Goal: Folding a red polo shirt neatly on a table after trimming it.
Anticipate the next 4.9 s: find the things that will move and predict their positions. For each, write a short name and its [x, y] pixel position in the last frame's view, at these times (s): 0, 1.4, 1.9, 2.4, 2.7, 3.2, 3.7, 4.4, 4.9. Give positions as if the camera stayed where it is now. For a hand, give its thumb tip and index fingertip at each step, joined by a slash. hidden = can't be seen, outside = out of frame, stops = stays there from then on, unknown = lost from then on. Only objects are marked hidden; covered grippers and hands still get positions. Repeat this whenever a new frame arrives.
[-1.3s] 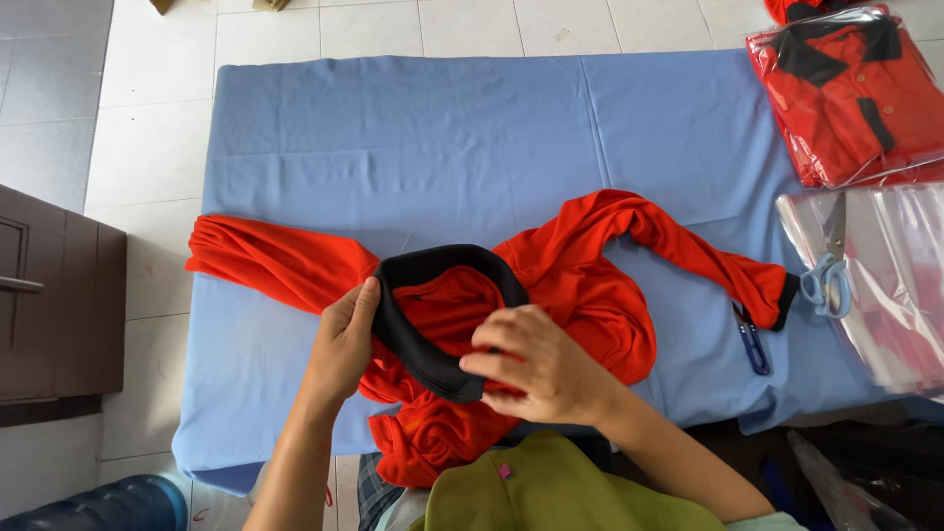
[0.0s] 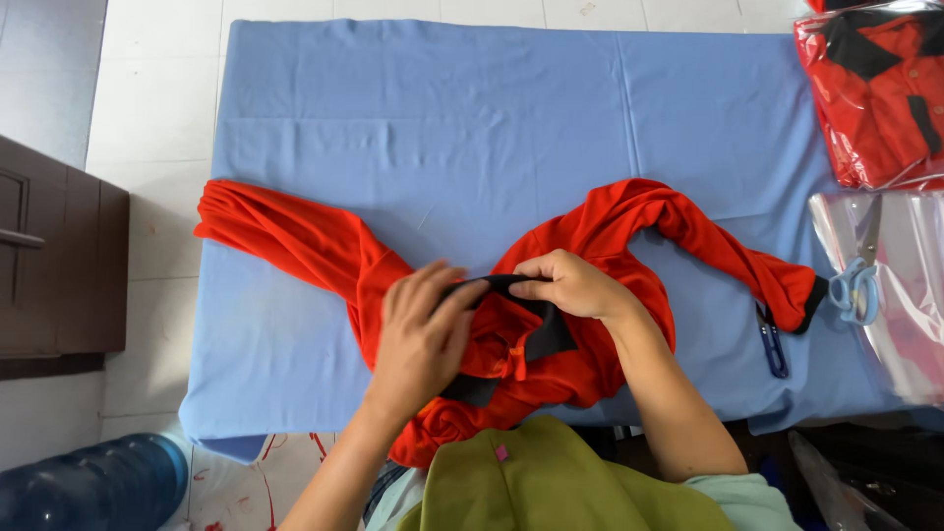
red polo shirt with black collar: [501, 332] [489, 330] [489, 330] [510, 323] [499, 323] [518, 323] [501, 322] [509, 323] [518, 325]
left hand: [462, 319]/[483, 287] [85, 515]/outside [390, 377]/[374, 341] [404, 379]/[411, 365] [387, 429]/[387, 423] [379, 396]/[382, 383] [376, 387]/[389, 373] [430, 350]/[449, 319] [465, 322]/[472, 272]
right hand: [521, 300]/[505, 297] [438, 232]/[426, 214] [694, 292]/[701, 340] [576, 300]/[579, 284] [553, 281]/[554, 286] [609, 268]/[614, 268] [698, 462]/[706, 472] [596, 275]/[587, 258] [580, 251]/[568, 222]

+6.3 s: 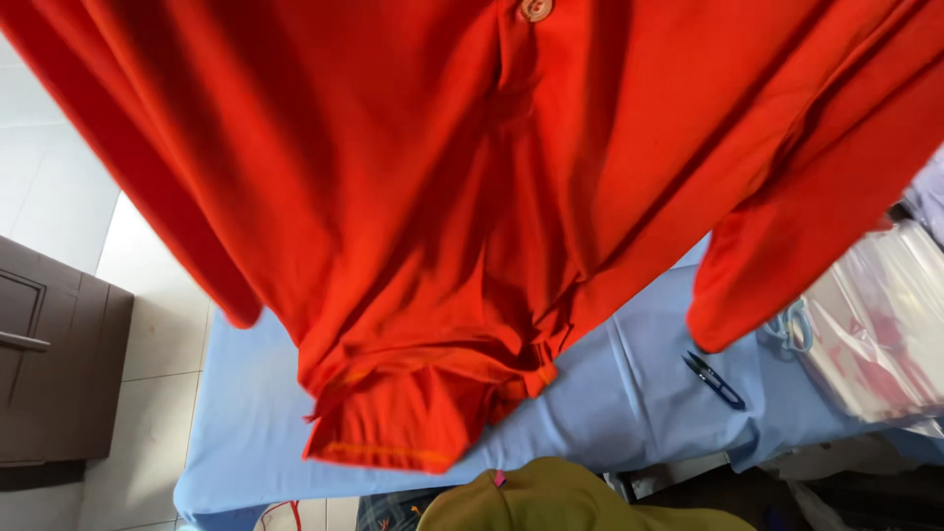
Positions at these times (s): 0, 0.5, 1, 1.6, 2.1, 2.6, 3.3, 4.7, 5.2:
red polo shirt with black collar: hidden hidden [504, 276] [478, 360] [471, 360] [470, 370] [495, 368] hidden [774, 148]

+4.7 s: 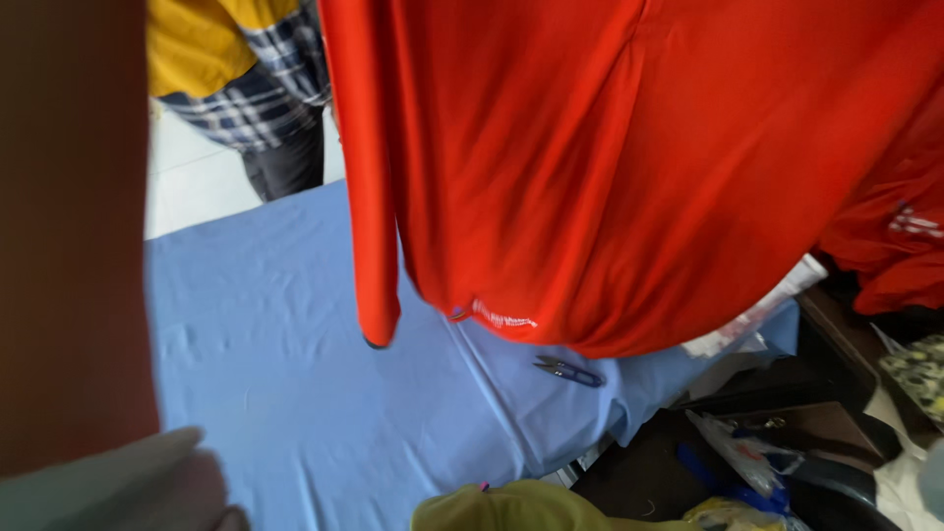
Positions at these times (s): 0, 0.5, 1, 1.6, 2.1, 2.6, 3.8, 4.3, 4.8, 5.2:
red polo shirt with black collar: hidden [515, 185] [291, 385] [282, 391] [271, 400] [271, 400] [271, 400] [280, 379] [287, 372] [271, 373]
dark blue thread snips: [569, 370] [569, 370] [569, 370] [607, 363] [643, 333] stops

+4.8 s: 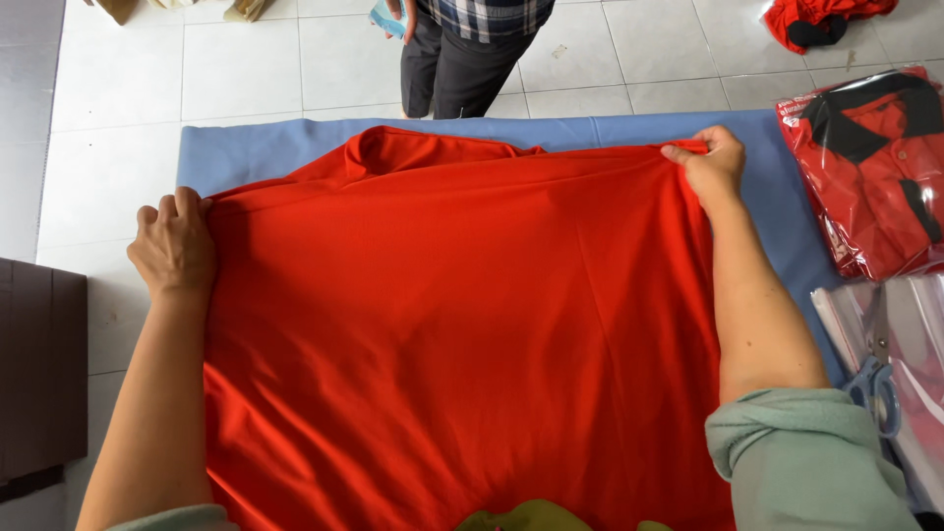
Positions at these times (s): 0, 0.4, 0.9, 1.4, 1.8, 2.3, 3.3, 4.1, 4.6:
red polo shirt with black collar: [465, 332] [458, 334] [459, 341] [460, 351] [467, 358] [466, 397] [478, 397] [480, 377] [477, 330]
left hand: [203, 206]/[190, 222] [318, 310]/[300, 275] [331, 359]/[313, 315] [332, 362]/[313, 321] [318, 478]/[298, 428] outside/[242, 527] outside outside unknown
right hand: [667, 156]/[693, 156] [673, 160]/[693, 147] [690, 233]/[691, 232] [711, 223]/[731, 204] [706, 364]/[731, 321] [761, 478]/[780, 443] outside/[762, 522] [796, 516]/[774, 509] [802, 400]/[791, 391]

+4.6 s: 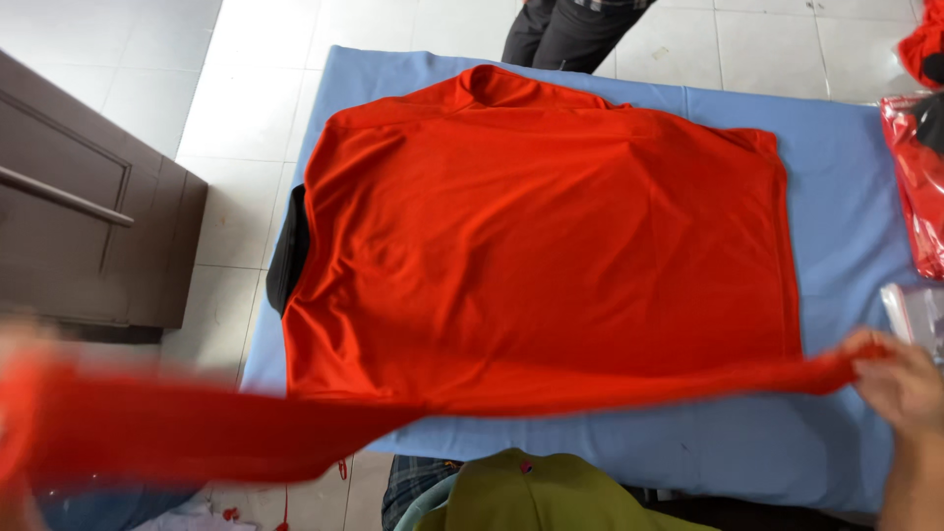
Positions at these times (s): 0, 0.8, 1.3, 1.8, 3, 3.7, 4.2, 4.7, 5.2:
red polo shirt with black collar: [538, 265] [534, 223] [531, 229] [527, 231] [520, 232] [532, 232] [530, 239] [523, 228] [523, 228]
right hand: [854, 373]/[844, 362] [796, 303]/[797, 318] [792, 305]/[800, 318] [792, 321]/[808, 332] [668, 480]/[672, 502] [788, 351]/[808, 355] [807, 368]/[817, 368] [773, 344]/[808, 331] [734, 301]/[769, 279]

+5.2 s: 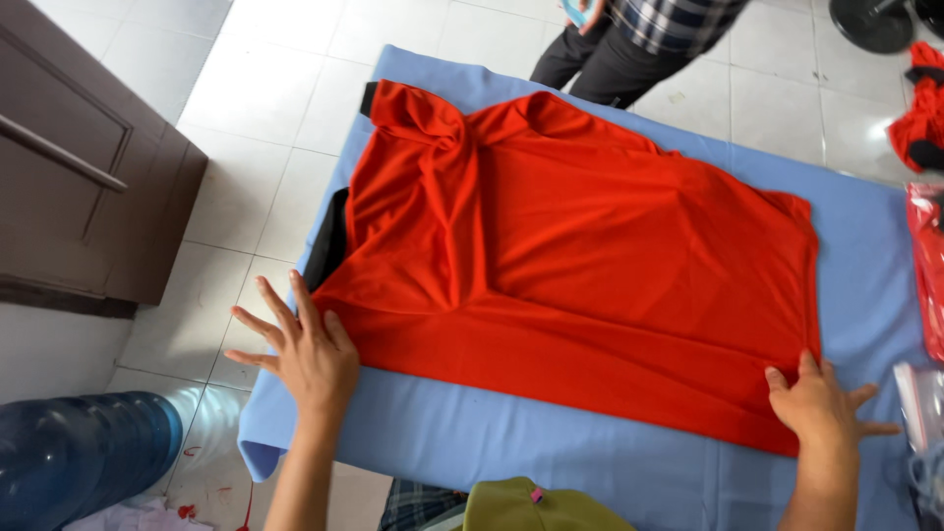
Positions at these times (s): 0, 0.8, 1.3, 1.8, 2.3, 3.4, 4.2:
red polo shirt with black collar: [568, 265] [536, 262] [557, 261] [579, 270] [575, 270] [573, 272] [563, 269]
left hand: [333, 324]/[301, 283] [350, 320]/[288, 296] [346, 335]/[332, 281] [350, 324]/[358, 319] [348, 327]/[358, 325] [345, 332]/[359, 329] [481, 347]/[475, 347]
right hand: [768, 361]/[800, 344] [548, 102]/[543, 80] [750, 329]/[754, 334] [711, 354]/[725, 350] [701, 346]/[694, 325] [724, 377]/[725, 336] [726, 392]/[757, 353]

